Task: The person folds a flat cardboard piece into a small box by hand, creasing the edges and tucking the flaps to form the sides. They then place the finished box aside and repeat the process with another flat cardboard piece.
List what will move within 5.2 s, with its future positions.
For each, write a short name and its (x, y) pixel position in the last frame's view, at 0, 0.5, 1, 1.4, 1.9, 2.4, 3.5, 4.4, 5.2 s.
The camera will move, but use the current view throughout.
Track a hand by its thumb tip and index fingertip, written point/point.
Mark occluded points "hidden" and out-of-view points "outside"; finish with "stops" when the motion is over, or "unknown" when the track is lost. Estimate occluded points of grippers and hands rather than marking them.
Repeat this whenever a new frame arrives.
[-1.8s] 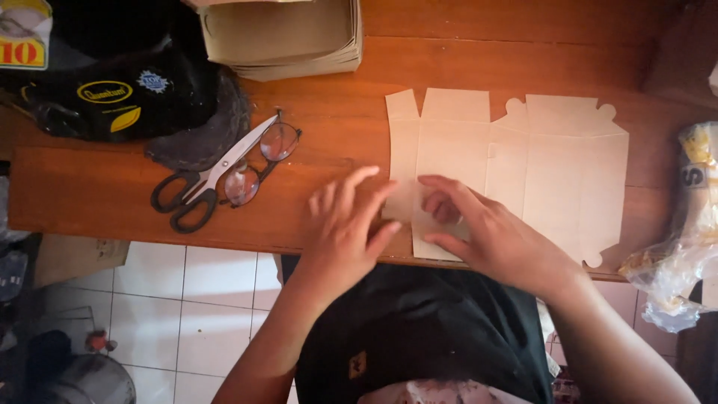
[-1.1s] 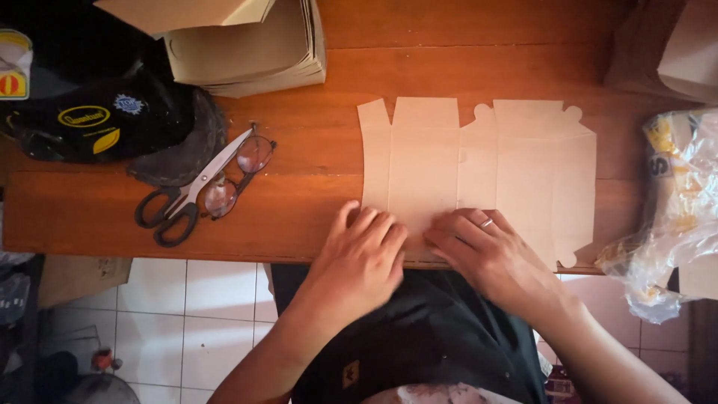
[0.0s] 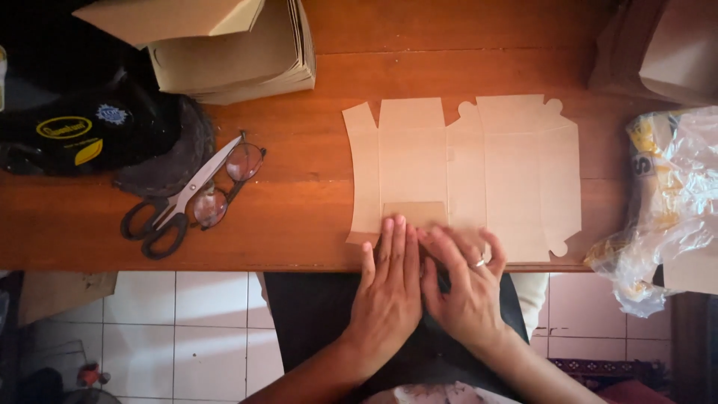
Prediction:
brown die-cut cardboard box blank: (464, 176) (467, 178) (465, 175) (463, 175) (461, 174) (460, 177) (450, 184) (433, 178) (436, 182)
left hand: (423, 267)/(411, 228) (427, 262)/(411, 228) (427, 217)/(424, 203) (438, 214)/(444, 205) (457, 245)/(463, 224) (461, 260)/(458, 224) (444, 241)/(454, 233) (476, 226)/(489, 196) (506, 244)/(497, 227)
right hand: (431, 255)/(426, 234) (457, 245)/(464, 217) (472, 249)/(466, 232) (466, 225)/(467, 203) (465, 223)/(486, 176) (472, 245)/(467, 231) (510, 274)/(512, 242) (500, 227)/(514, 178) (515, 251)/(545, 195)

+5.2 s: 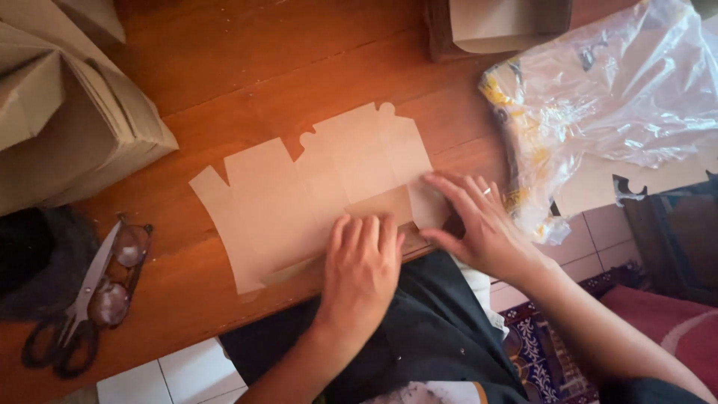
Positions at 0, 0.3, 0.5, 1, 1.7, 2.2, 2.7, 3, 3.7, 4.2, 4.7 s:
brown die-cut cardboard box blank: (324, 198) (325, 198) (326, 198) (327, 197) (328, 197) (320, 207) (323, 208) (321, 211) (320, 212) (321, 206) (327, 217)
left hand: (404, 234)/(391, 221) (406, 223)/(397, 188) (402, 225)/(402, 214) (425, 263)/(407, 250) (431, 251)/(412, 220) (426, 233)/(404, 208) (420, 219)/(393, 177) (422, 220)/(392, 177) (422, 216)/(386, 165) (418, 222)/(390, 158) (410, 215)/(367, 154)
right hand: (419, 236)/(425, 175) (423, 253)/(425, 219) (429, 242)/(426, 224) (419, 221)/(420, 215) (443, 215)/(448, 154) (417, 179)/(419, 144) (392, 157)/(397, 119) (395, 151)/(399, 126) (399, 187)/(408, 166) (398, 190)/(396, 176) (386, 167)/(389, 140)

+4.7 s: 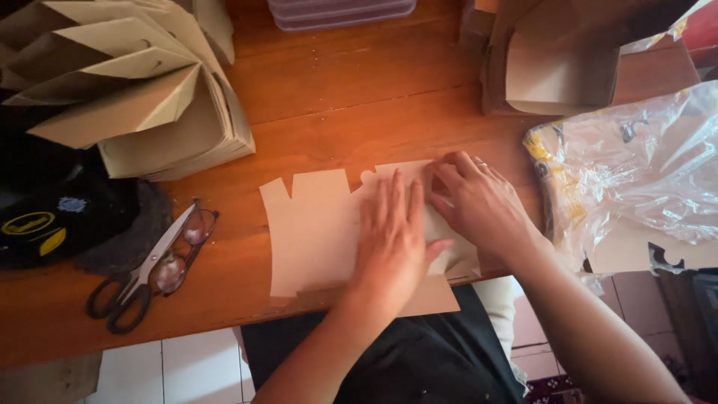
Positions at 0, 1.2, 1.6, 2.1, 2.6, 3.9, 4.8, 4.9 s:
left hand: (448, 244)/(417, 183) (386, 226)/(392, 204) (399, 230)/(402, 220) (389, 246)/(374, 202) (408, 240)/(402, 197) (421, 246)/(405, 201) (369, 221)/(357, 179) (371, 220)/(357, 181)
right hand: (431, 198)/(437, 175) (424, 221)/(424, 213) (410, 244)/(406, 213) (400, 244)/(402, 205) (428, 216)/(423, 193) (415, 216)/(415, 183) (396, 205)/(401, 186) (393, 195)/(396, 180)

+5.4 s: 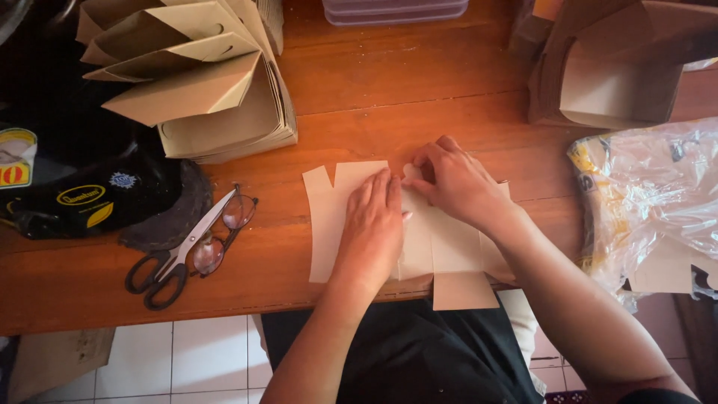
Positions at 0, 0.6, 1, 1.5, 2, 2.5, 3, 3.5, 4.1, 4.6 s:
left hand: (412, 217)/(398, 179) (411, 217)/(397, 179) (411, 217)/(396, 179) (409, 217)/(396, 177) (407, 216)/(400, 194) (407, 224)/(396, 195) (362, 229)/(334, 168) (355, 224)/(329, 156) (360, 228)/(351, 187) (326, 215)/(326, 182)
right hand: (410, 183)/(418, 170) (405, 183)/(413, 162) (408, 191)/(411, 163) (420, 189)/(424, 178) (412, 212)/(425, 210) (415, 212)/(415, 205) (386, 173)/(391, 165) (376, 185)/(374, 158) (368, 213)/(370, 201) (359, 204)/(362, 199)

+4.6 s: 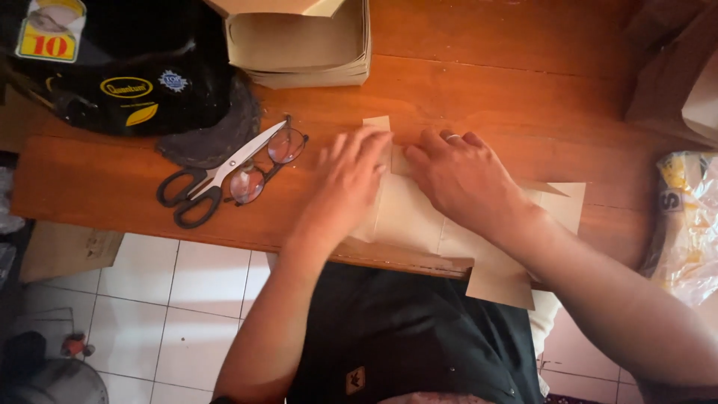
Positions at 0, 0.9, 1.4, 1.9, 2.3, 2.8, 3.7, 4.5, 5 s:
brown die-cut cardboard box blank: (461, 213) (463, 211) (462, 212) (463, 217) (466, 210) (475, 151) (483, 155) (492, 151) (491, 148)
left hand: (380, 170)/(389, 135) (385, 173)/(389, 144) (396, 161)/(391, 145) (380, 179)/(382, 142) (366, 176)/(362, 169) (428, 233)/(419, 228) (438, 260)/(425, 231) (434, 250)/(462, 234) (442, 247)/(438, 226)
right hand: (418, 166)/(420, 163) (420, 176)/(412, 167) (420, 181)/(413, 164) (422, 230)/(403, 189) (444, 267)/(413, 250) (531, 221)/(506, 185) (514, 240)/(517, 215) (526, 248)/(524, 220) (522, 267)/(523, 241)

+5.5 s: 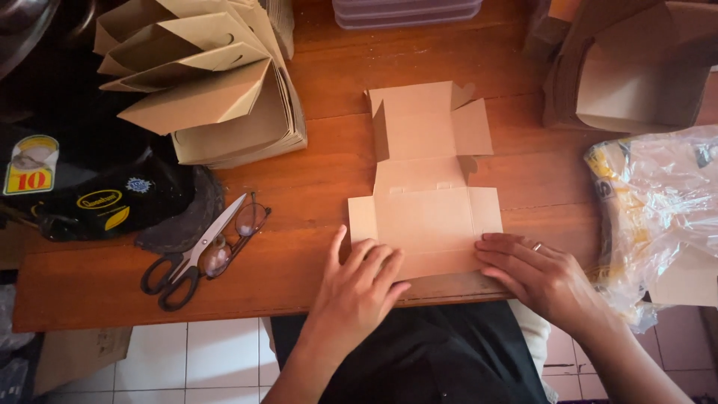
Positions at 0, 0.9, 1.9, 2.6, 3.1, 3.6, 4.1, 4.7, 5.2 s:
brown die-cut cardboard box blank: (422, 183) (420, 182) (421, 182) (423, 191) (427, 195) (420, 191) (428, 207) (436, 178) (435, 171)
left hand: (409, 283)/(402, 256) (420, 257)/(423, 256) (380, 248)/(372, 231) (338, 252)/(359, 207) (342, 248)/(392, 223) (360, 258)/(380, 218) (389, 276)/(386, 230) (403, 226)/(378, 204) (406, 210)/(373, 165)
right hand: (488, 272)/(479, 254) (452, 251)/(457, 246) (482, 247)/(488, 203) (490, 270)/(499, 275) (498, 281)/(508, 278) (521, 247)/(473, 213) (486, 272)/(467, 226) (478, 219)/(505, 214) (457, 221)/(515, 185)

